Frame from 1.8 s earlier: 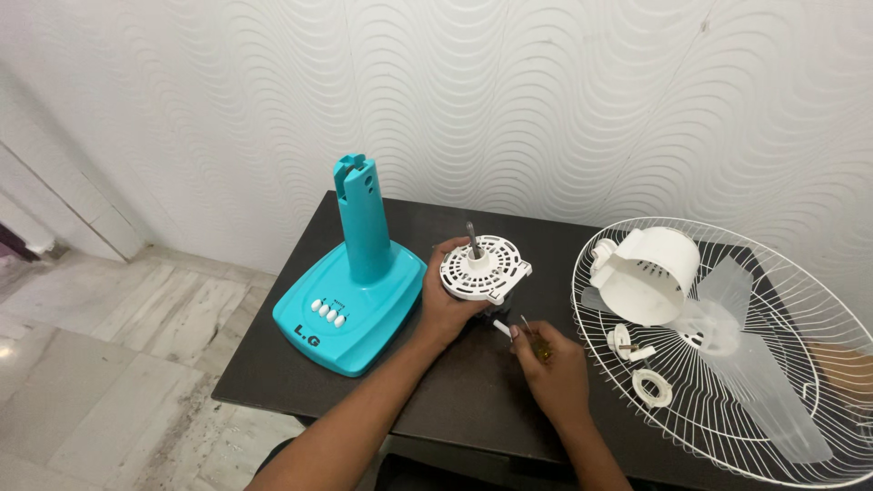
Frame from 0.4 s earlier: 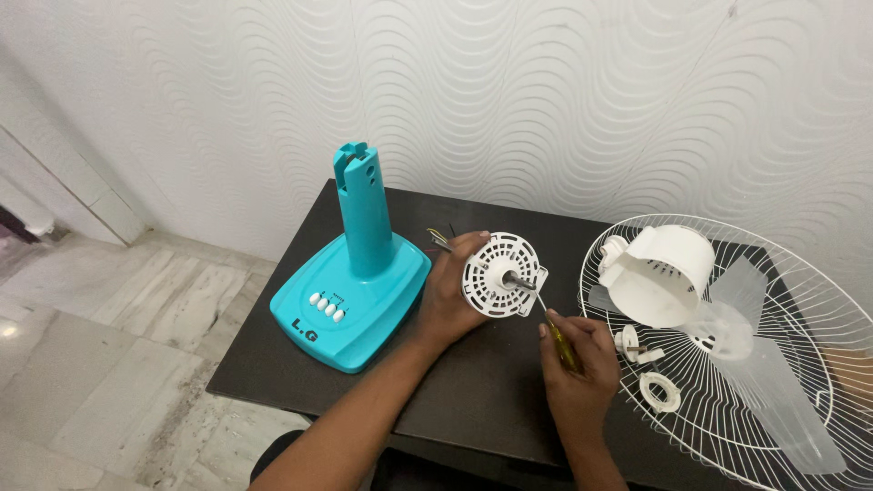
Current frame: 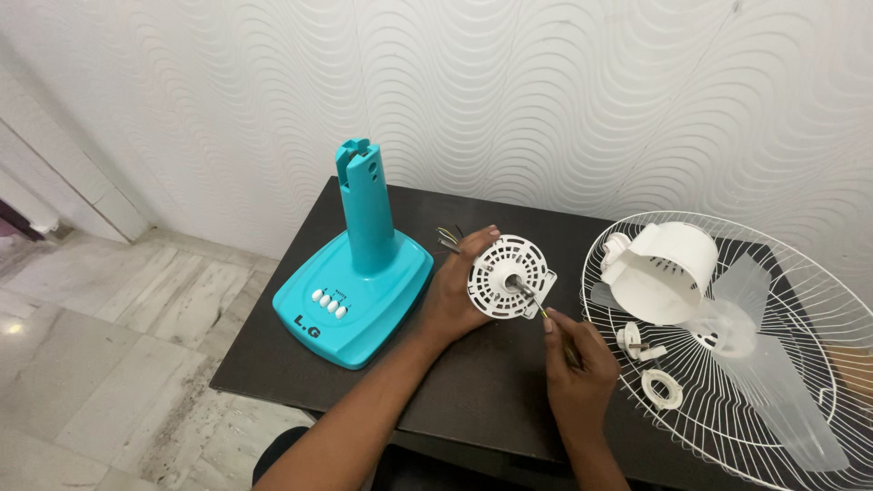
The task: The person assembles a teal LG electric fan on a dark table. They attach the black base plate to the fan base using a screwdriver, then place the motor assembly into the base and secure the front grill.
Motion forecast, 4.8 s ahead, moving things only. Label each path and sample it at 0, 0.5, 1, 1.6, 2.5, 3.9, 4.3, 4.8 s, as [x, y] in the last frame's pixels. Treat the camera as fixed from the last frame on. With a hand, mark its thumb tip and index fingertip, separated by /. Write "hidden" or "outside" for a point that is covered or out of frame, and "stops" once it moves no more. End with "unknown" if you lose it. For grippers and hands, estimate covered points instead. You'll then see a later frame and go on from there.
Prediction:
yellow-handled screwdriver: [561, 337] [547, 327] [555, 337] [548, 318] [560, 322] [530, 335] [521, 332] [541, 336]
left hand: [522, 304]/[496, 234] [517, 301]/[486, 231] [518, 301]/[495, 237] [517, 307]/[504, 248] [518, 311]/[505, 253] [519, 304]/[500, 244] [518, 304]/[502, 245] [515, 308]/[509, 251]
right hand: [546, 326]/[550, 310] [541, 330]/[545, 316] [546, 329]/[551, 316] [544, 330]/[555, 312] [545, 321]/[550, 311] [524, 347]/[526, 322] [518, 340]/[521, 324] [531, 341]/[543, 334]

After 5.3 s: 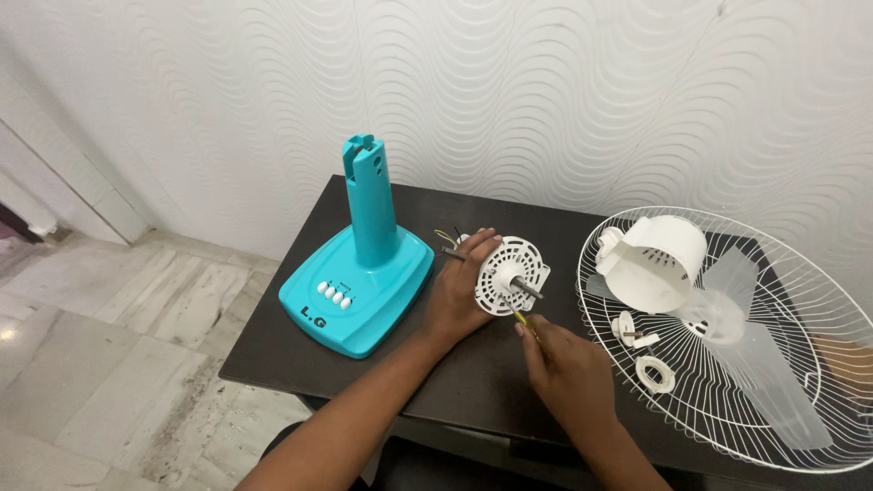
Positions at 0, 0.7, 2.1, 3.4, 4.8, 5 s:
yellow-handled screwdriver: [525, 325] [538, 334] [533, 328] [522, 297] stops
left hand: [517, 296]/[498, 238] [517, 299]/[511, 244] [517, 293]/[520, 250] [519, 295]/[492, 235] [521, 294]/[500, 241] [517, 293]/[503, 243]
right hand: [522, 330]/[530, 319] [531, 338]/[539, 333] [534, 320]/[531, 339] [525, 313]/[529, 290] [524, 297]/[534, 296] [527, 297]/[537, 302]

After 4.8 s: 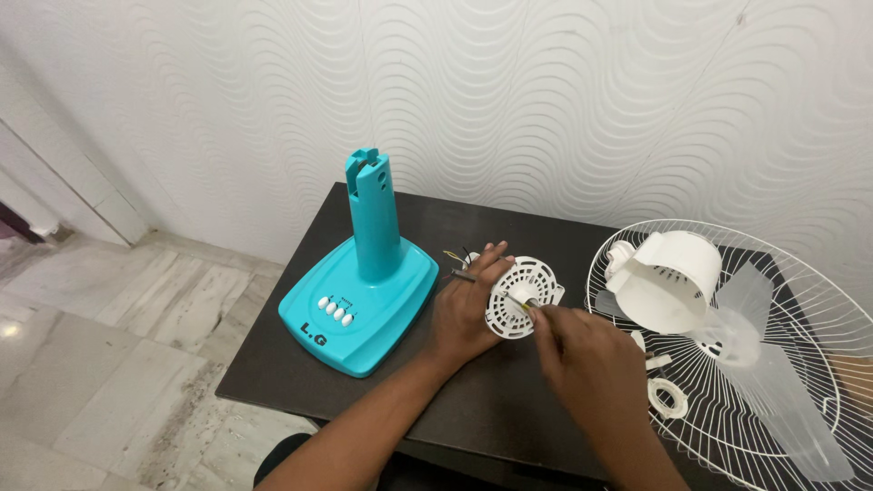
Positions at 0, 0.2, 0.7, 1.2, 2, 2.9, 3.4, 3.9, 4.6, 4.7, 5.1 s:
fan motor with white perforated plate: [520, 293] [520, 295] [515, 290] [517, 293] [523, 299] [503, 275] [507, 276] [519, 291] [512, 291] [512, 291] [506, 288]
yellow-handled screwdriver: [529, 308] [533, 312] [552, 346] [547, 344] [534, 342] [563, 356] [538, 373] [537, 372] [543, 371] stops
left hand: [529, 313]/[509, 259] [525, 312]/[512, 261] [525, 309]/[498, 251] [525, 313]/[502, 255] [526, 313]/[512, 261] [525, 296]/[480, 235] [524, 304]/[484, 235] [511, 303]/[504, 248] [463, 307]/[473, 243] [468, 315]/[468, 258] [483, 346]/[506, 269]
right hand: [534, 319]/[544, 318] [537, 320]/[547, 324] [558, 365]/[561, 340] [548, 358]/[555, 338] [533, 367]/[541, 343] [557, 361]/[561, 341] [522, 386]/[534, 356] [524, 381]/[532, 356] [530, 379]/[540, 358] stops

